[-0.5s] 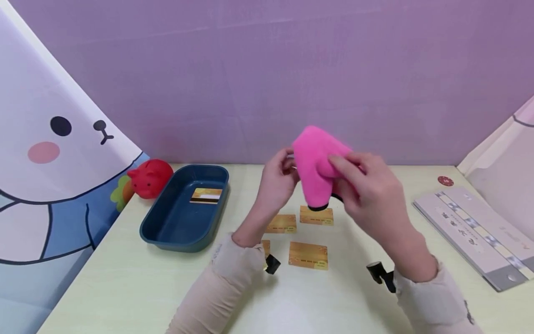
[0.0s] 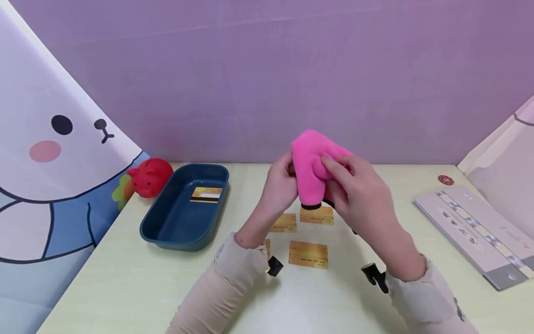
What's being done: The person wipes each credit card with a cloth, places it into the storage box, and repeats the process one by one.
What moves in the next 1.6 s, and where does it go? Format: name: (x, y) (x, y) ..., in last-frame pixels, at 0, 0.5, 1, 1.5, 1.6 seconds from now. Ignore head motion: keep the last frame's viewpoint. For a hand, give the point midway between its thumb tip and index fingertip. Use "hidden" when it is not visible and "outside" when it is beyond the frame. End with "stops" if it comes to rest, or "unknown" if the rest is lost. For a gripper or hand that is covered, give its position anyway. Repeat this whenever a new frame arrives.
pink cloth with black trim: (315, 165) (331, 161) (356, 154) (377, 146) (375, 146)
gold credit card: hidden (312, 167) (325, 167) (303, 148) (276, 139)
left hand: (307, 165) (313, 162) (312, 161) (282, 141) (258, 133)
right hand: (322, 172) (341, 165) (369, 155) (392, 147) (392, 147)

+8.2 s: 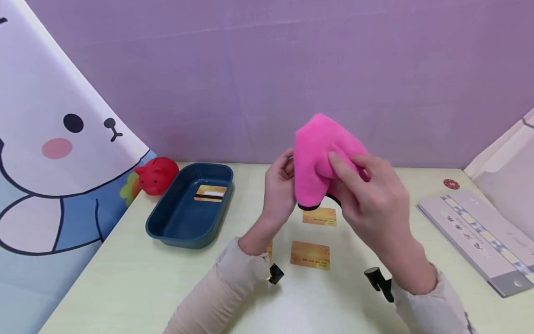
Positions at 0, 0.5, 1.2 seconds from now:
pink cloth with black trim: (322, 158) (328, 158) (382, 135)
left hand: (306, 160) (310, 161) (293, 145)
right hand: (327, 168) (334, 163) (398, 137)

